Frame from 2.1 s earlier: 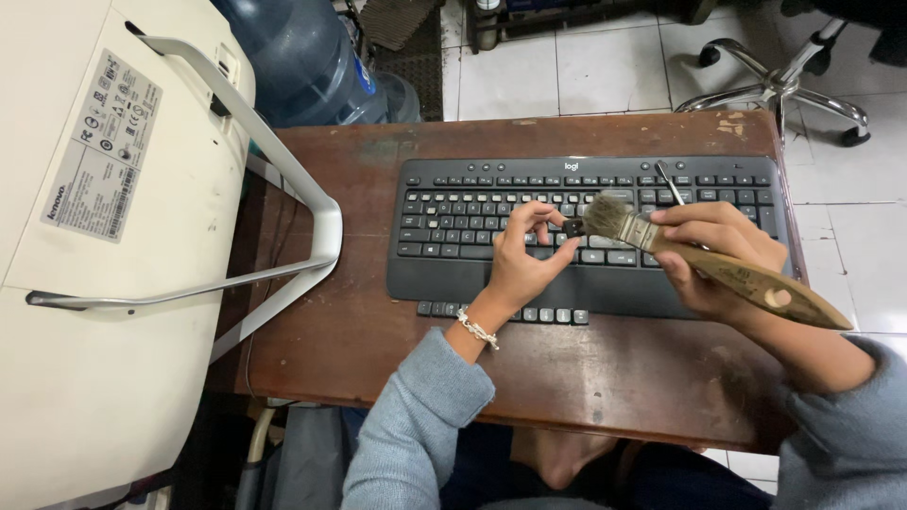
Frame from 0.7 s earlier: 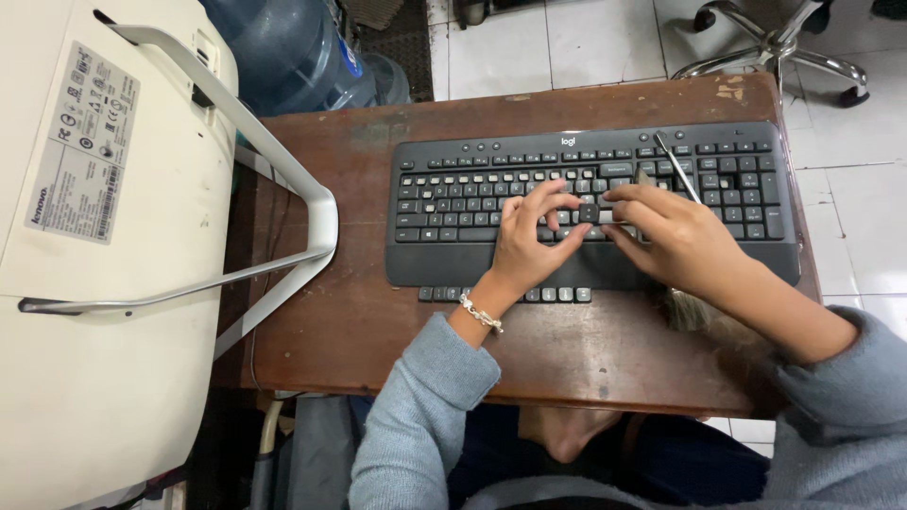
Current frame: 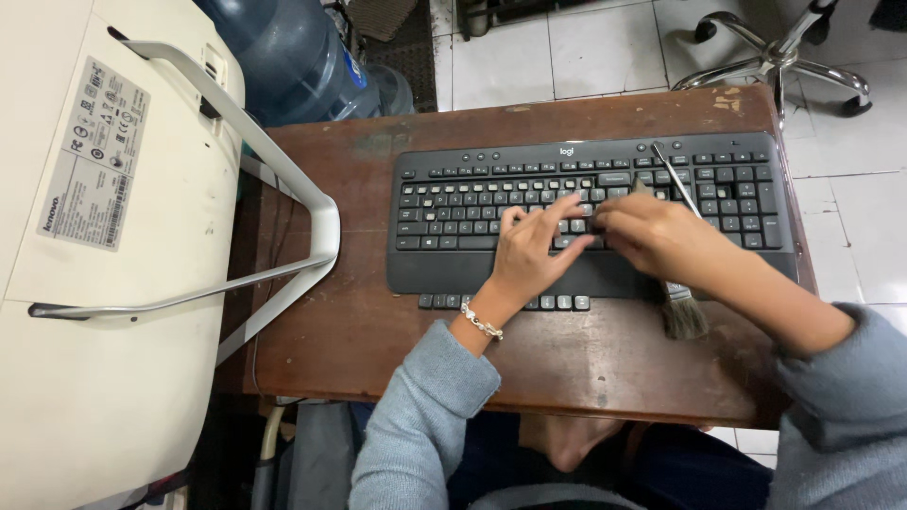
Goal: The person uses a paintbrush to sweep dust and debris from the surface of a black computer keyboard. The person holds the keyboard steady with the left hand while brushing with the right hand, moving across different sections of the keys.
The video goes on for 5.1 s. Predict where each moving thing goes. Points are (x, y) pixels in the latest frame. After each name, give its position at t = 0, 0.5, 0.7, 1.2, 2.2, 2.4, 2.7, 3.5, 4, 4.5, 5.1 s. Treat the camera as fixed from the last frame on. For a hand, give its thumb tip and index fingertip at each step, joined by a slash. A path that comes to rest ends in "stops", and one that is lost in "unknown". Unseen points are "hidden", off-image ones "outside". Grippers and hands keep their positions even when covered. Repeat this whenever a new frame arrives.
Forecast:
wooden-handled paintbrush: (669, 266) (669, 266) (669, 266) (669, 266) (669, 266) (669, 266) (664, 264) (651, 245) (670, 202) (628, 240) (614, 264)
black keycap: (594, 224) (588, 181) stops
black keycap: (581, 303) (581, 303) (581, 303) (581, 303) (581, 303) (581, 303) (581, 303) (587, 309) (550, 211) (531, 208) (531, 211)
left hand: (590, 235)/(578, 193) (560, 212)/(553, 182) (560, 215)/(558, 186) (562, 215)/(565, 193) (586, 254)/(583, 235) (591, 326)/(582, 280) (583, 319)/(576, 292) (582, 328)/(585, 295) (557, 227)/(554, 202) (540, 220)/(545, 190) (553, 217)/(546, 198)
right hand: (607, 237)/(601, 232) (600, 188)/(596, 183) (594, 187)/(592, 181) (594, 185)/(592, 179) (625, 198)/(596, 185) (668, 202)/(660, 198) (628, 248)/(673, 242) (625, 230)/(651, 230) (662, 184)/(683, 169) (609, 237)/(599, 224) (598, 271)/(596, 247)

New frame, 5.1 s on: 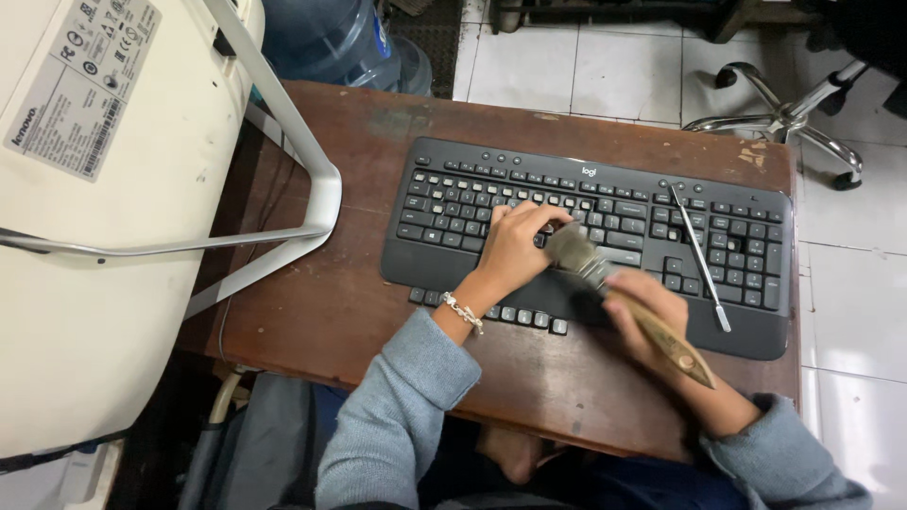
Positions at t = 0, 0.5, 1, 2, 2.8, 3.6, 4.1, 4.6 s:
wooden-handled paintbrush: (631, 305) (641, 287) (632, 306) (642, 304) (662, 305) (665, 305) (674, 296) (668, 302)
black keycap: (553, 231) (560, 226) (562, 222) (561, 243) (572, 226) (571, 234) (582, 229) (581, 226)
left hand: (569, 240)/(567, 220) (568, 238)/(565, 216) (565, 233)/(571, 209) (575, 260)/(585, 233) (568, 230)/(576, 216) (574, 243)/(587, 222) (576, 233)/(587, 215) (572, 227)/(581, 208)
right hand: (605, 303)/(608, 280) (626, 281)/(626, 258) (619, 306)/(614, 278) (638, 305)/(627, 277) (650, 296)/(639, 272) (655, 301)/(644, 274) (659, 289)/(652, 263) (654, 289)/(645, 268)

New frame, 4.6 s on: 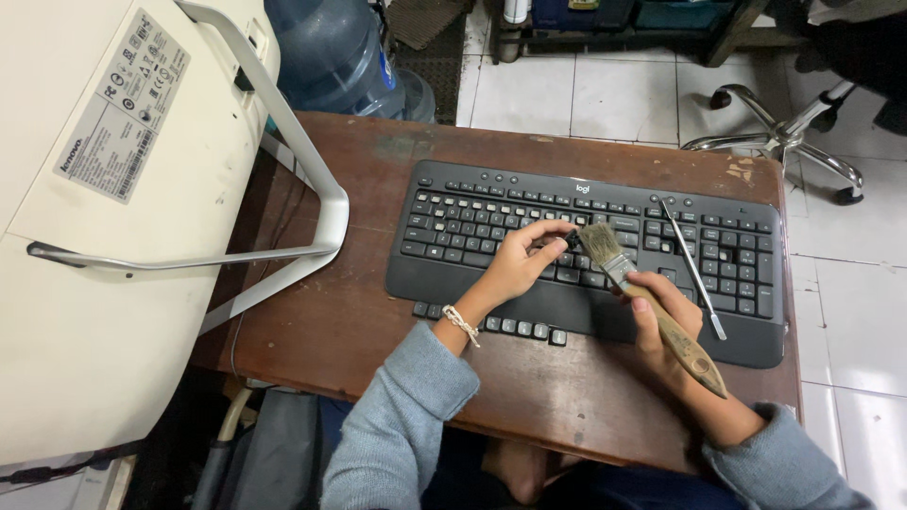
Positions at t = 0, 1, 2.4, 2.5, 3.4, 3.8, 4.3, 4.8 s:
wooden-handled paintbrush: (648, 306) (654, 301) (630, 326) (634, 322) (670, 296) (692, 287) (685, 286) (684, 284)
black keycap: (571, 239) (575, 244) (566, 238) (567, 236) (572, 246) (571, 242) (573, 216) (582, 218)
left hand: (563, 241)/(571, 223) (564, 249)/(573, 235) (559, 239)/(573, 229) (559, 240)/(573, 227) (577, 256)/(567, 231) (569, 253)/(575, 230) (571, 232)/(580, 205) (581, 228)/(584, 219)
right hand: (639, 297)/(631, 277) (644, 292)/(634, 270) (618, 326)/(610, 301) (624, 322)/(614, 296) (670, 290)/(663, 264) (684, 280)/(679, 256) (679, 276)/(674, 253) (677, 273)/(671, 252)

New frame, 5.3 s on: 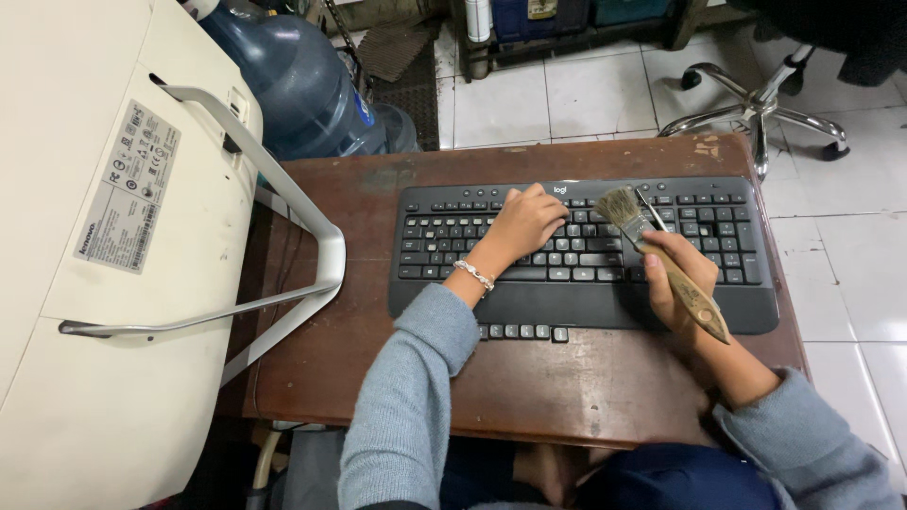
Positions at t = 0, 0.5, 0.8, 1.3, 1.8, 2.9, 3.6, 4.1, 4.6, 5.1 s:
wooden-handled paintbrush: (662, 264) (658, 266) (655, 267) (654, 268) (654, 269) (619, 312) (638, 295) (645, 296) (630, 307) (637, 304)
black keycap: (560, 334) (560, 334) (560, 334) (560, 334) (563, 338) (538, 255) stops
left hand: (562, 222)/(565, 216) (562, 224)/(564, 223) (567, 237)/(562, 229) (563, 248)/(567, 226) (558, 347)/(562, 324) (549, 264)/(545, 238) (552, 269)/(552, 248) (545, 266)/(544, 246) (543, 268)/(546, 248) (537, 263)/(541, 245)
right hand: (653, 252)/(645, 237) (647, 258)/(639, 240) (644, 259)/(634, 242) (639, 261)/(630, 244) (642, 262)/(630, 245) (600, 311)/(586, 286) (626, 288)/(616, 260) (632, 290)/(624, 259) (621, 303)/(608, 275) (623, 299)/(611, 272)

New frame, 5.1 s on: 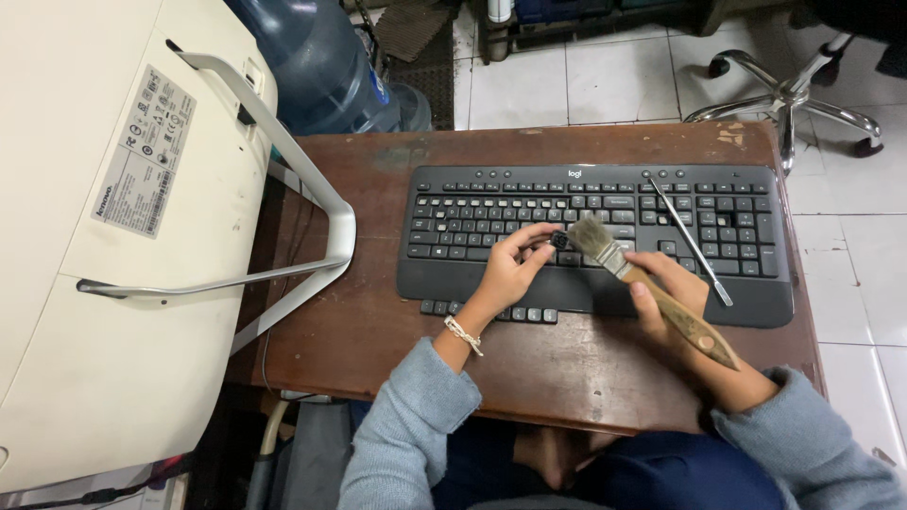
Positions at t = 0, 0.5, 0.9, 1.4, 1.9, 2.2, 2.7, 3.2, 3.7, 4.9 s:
wooden-handled paintbrush: (651, 290) (640, 301) (649, 290) (652, 303) (650, 299) (656, 284) (669, 275) (671, 273) (671, 276) (658, 279)
black keycap: (558, 239) (555, 250) (563, 245) (558, 242) (558, 252) (548, 241) (561, 203) (562, 201) hidden (549, 209)
left hand: (550, 246)/(555, 228) (567, 263)/(569, 241) (558, 254)/(560, 234) (555, 251)/(557, 233) (565, 262)/(565, 242) (552, 247)/(555, 227) (562, 211)/(564, 196) (560, 207)/(564, 201) (566, 209)/(565, 209) (555, 325)/(561, 304)
right hand: (636, 284)/(625, 257) (629, 299)/(616, 270) (637, 285)/(625, 256) (634, 296)/(622, 269) (633, 295)/(620, 268) (642, 279)/(631, 250) (656, 266)/(650, 237) (658, 264)/(651, 235) (656, 267)/(647, 238) (642, 272)/(634, 244)

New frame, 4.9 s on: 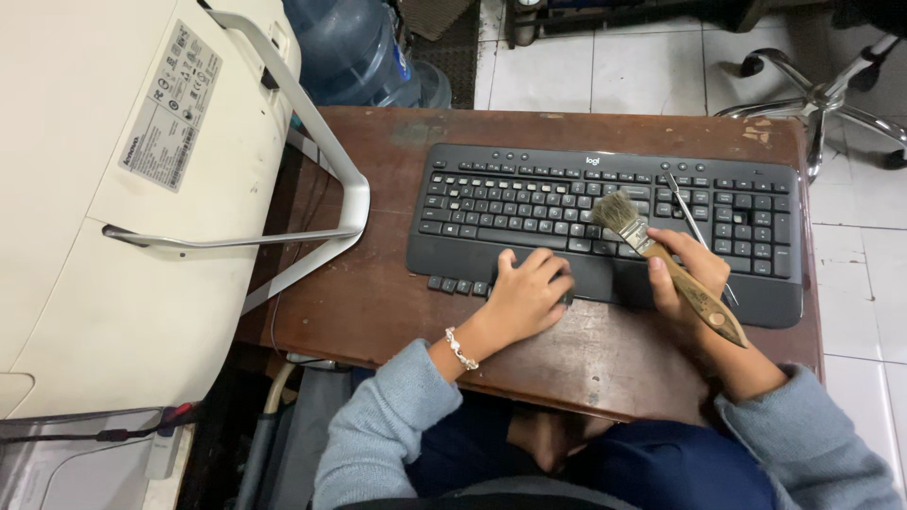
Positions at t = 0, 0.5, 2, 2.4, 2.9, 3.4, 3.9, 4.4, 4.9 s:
wooden-handled paintbrush: (667, 266) (592, 252) (590, 260) (598, 248) (606, 243) (605, 255) (605, 252) (603, 256) (613, 241)
black keycap: (565, 297) (530, 196) (527, 193) (537, 200) (543, 201) (532, 193) (541, 195) stops
left hand: (560, 307)/(568, 287) (543, 206)/(541, 176) (533, 201)/(540, 180) (539, 205)/(546, 184) (536, 201)/(551, 187) (523, 199)/(533, 183) (540, 201)/(543, 180) stops
right hand: (652, 259)/(647, 231) (581, 253)/(575, 222) (578, 264)/(580, 232) (591, 248)/(592, 219) (598, 239)/(599, 211) (596, 256)/(595, 226) (600, 254)/(596, 224) (593, 259)/(592, 228) (609, 237)/(609, 210)

